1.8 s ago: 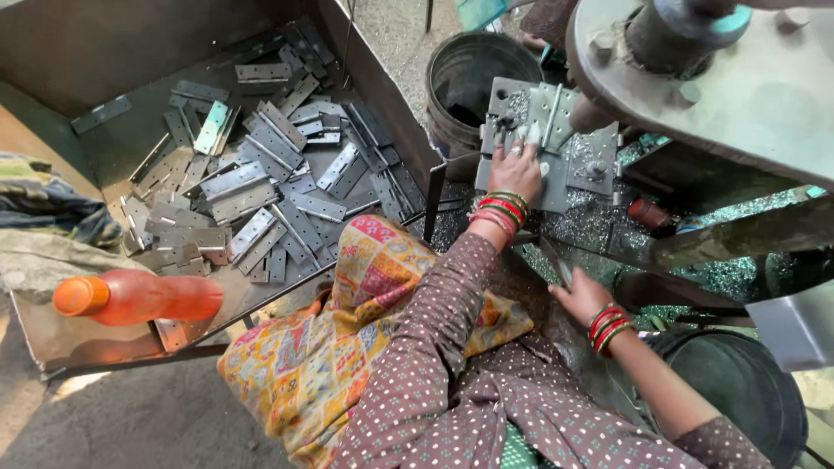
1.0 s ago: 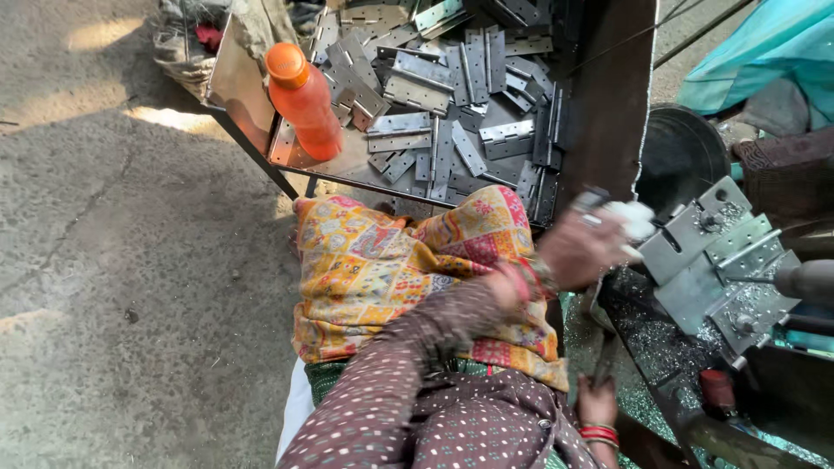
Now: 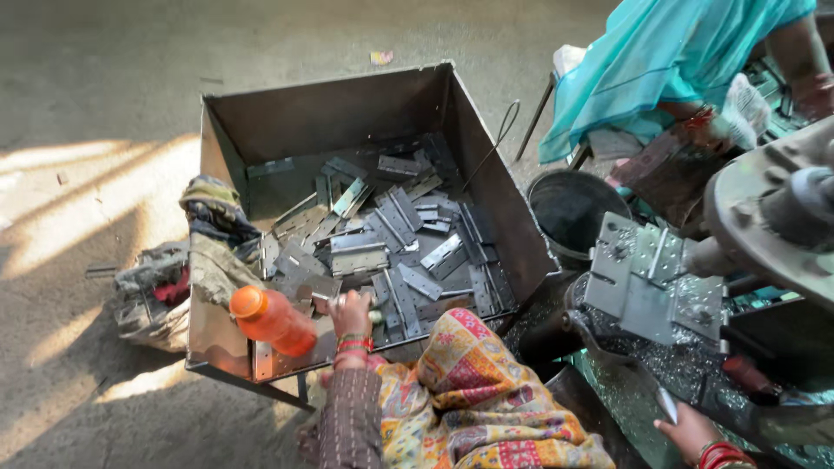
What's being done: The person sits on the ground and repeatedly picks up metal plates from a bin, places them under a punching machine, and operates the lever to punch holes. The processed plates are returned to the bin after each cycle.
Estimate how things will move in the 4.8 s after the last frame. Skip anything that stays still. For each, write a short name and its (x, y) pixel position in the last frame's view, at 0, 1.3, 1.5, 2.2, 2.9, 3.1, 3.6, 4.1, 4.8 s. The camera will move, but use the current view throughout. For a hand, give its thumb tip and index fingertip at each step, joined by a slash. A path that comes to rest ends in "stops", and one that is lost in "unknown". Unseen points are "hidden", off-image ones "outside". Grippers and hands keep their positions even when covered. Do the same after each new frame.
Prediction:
steel hinge: hidden hidden hidden hidden (404, 294) (413, 301) (441, 308) (640, 321) (644, 311)
small stack of steel hinges: (341, 300) (425, 324) (425, 324) (357, 335) (371, 328) stops
left hand: (364, 303)/(366, 297) (655, 348)/(650, 317) (632, 354)/(627, 322) (409, 323)/(372, 312) (421, 291)/(407, 296) (427, 312)/(428, 300) (456, 323)/(422, 295) (662, 368)/(636, 320) (661, 363)/(631, 327)
right hand: (646, 418)/(666, 410) (663, 402)/(682, 384) (665, 408)/(683, 397) (648, 422)/(674, 422) unknown

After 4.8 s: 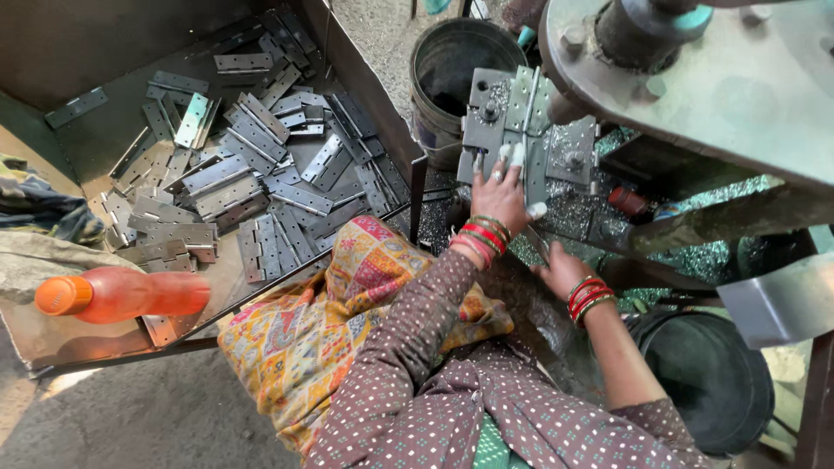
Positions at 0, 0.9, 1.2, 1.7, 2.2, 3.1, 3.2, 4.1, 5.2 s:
metal lever handle: (537, 242) (531, 259) (532, 264) (534, 263) (542, 244) (542, 244) (535, 257) (532, 256) (534, 247)
steel hinge: (524, 163) (529, 153) (531, 154) (532, 143) (532, 134) (533, 119) (533, 121) (520, 120) (495, 149)
left hand: (542, 211)/(515, 182) (536, 199)/(518, 178) (529, 201)/(518, 178) (527, 173)/(521, 156) (529, 175)/(521, 157) (519, 175)/(518, 164) (522, 166)/(519, 157) (507, 165)/(503, 159) (494, 176)/(492, 161)
right hand: (534, 269)/(557, 256) (530, 282)/(547, 274) (527, 280)/(544, 274) (535, 278)/(554, 272) (538, 269)/(556, 270) (544, 273)/(560, 266) (534, 276)/(550, 273) (527, 275)/(544, 268) (529, 267)/(547, 259)

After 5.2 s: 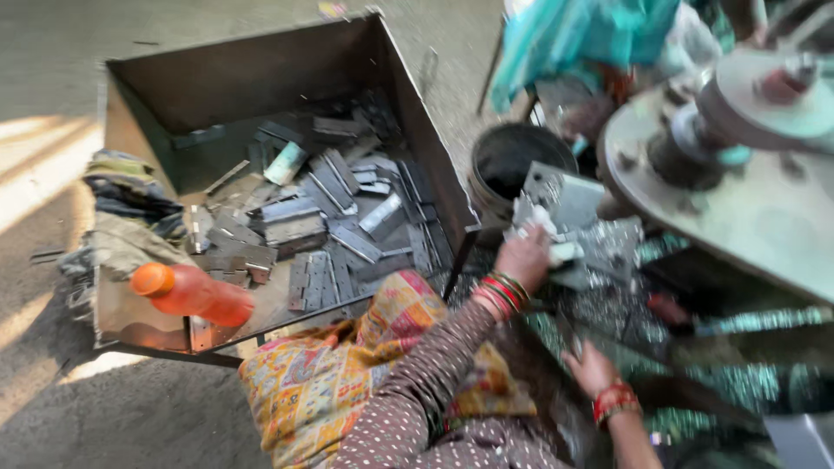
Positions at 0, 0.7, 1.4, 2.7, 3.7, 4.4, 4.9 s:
steel hinge: (545, 232) (573, 252) (579, 244) (585, 210) (585, 196) stops
steel hinge: hidden hidden hidden hidden (379, 260) (420, 227) (568, 255)
left hand: (542, 254)/(542, 240) (569, 285)/(558, 271) (565, 286)/(558, 275) (566, 261)/(559, 254) (383, 272)/(380, 248) (412, 243)/(410, 231) (556, 285)/(548, 260)
right hand: (560, 351)/(579, 348) (565, 358)/(585, 359) (559, 363)/(576, 366) (552, 364)/(570, 360) (568, 357)/(592, 361) stops

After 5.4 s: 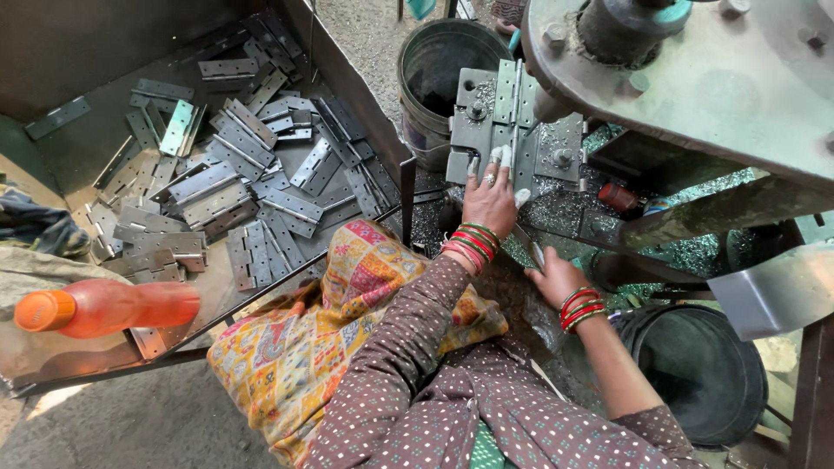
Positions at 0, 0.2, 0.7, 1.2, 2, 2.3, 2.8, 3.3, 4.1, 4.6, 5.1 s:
metal lever handle: (530, 246) (520, 263) (524, 266) (521, 264) (526, 264) (531, 253) (533, 247) (534, 255) (535, 246) (529, 252) (531, 256)
steel hinge: (513, 156) (514, 152) (516, 135) (517, 118) (519, 112) (518, 178) (504, 152) (521, 183) (518, 130) (522, 120) (524, 123)
left hand: (514, 192)/(505, 168) (512, 193)/(504, 170) (511, 172)/(503, 156) (508, 165)/(505, 157) (510, 154)/(504, 154) (511, 213)/(509, 198) (528, 173)/(524, 160) (533, 215)/(509, 176) (514, 168)/(507, 155) (511, 171)/(508, 161) (511, 177)/(506, 170)
right hand: (528, 271)/(549, 263) (517, 280)/(534, 274) (520, 279)/(537, 277) (517, 282)/(535, 278) (523, 282)/(541, 278) (528, 272)/(549, 267) (528, 276)/(548, 273) (528, 276)/(548, 275) (529, 271)/(548, 272) (525, 279)/(544, 278) (527, 281)/(547, 281)

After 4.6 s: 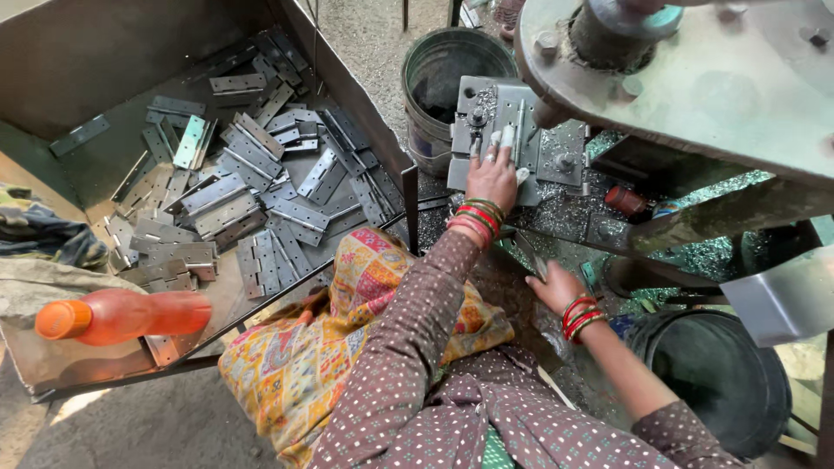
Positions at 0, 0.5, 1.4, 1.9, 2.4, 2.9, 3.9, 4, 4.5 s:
metal lever handle: (533, 258) (535, 262) (525, 273) (536, 260) (535, 257) (535, 258) (534, 267) (536, 257) (536, 257)
steel hinge: (519, 128) (520, 130) (513, 111) (513, 111) (513, 111) (513, 111) (513, 111) (513, 111) hidden
steel hinge: (298, 214) (298, 214) (298, 214) (286, 225) (280, 217) (477, 193) (512, 168) (511, 151) (513, 149)
left hand: (510, 178)/(507, 168) (510, 184)/(505, 177) (502, 183)/(503, 171) (311, 232)/(294, 219) (289, 220)/(286, 211) (493, 232)/(492, 218) (508, 203)/(503, 189) stops

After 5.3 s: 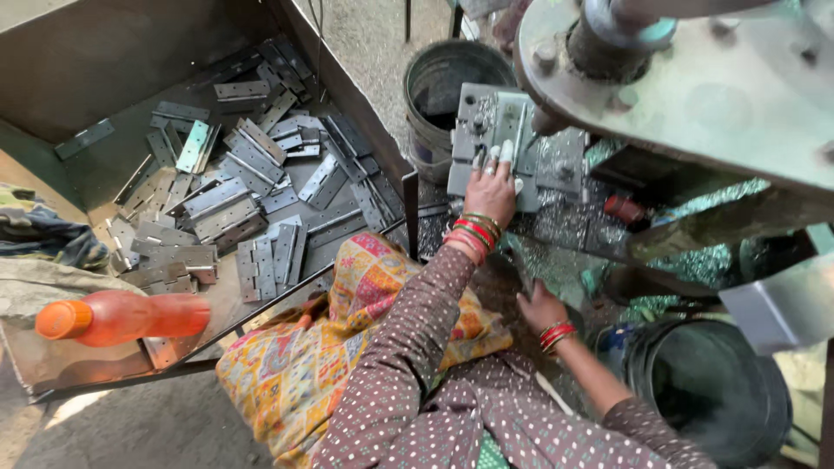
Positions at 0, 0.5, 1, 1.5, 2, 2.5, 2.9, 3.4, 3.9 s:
steel hinge: (519, 132) (515, 135) (501, 217) (475, 186) (506, 193) (511, 176) (510, 175) (507, 156) (513, 146)
left hand: (508, 187)/(504, 174) (503, 173)/(502, 164) (502, 247)/(500, 230) (509, 199)/(512, 174) (499, 223)/(495, 192) (508, 220)/(500, 201) (501, 209)/(496, 187) (505, 186)/(496, 167) (505, 189)/(503, 176)

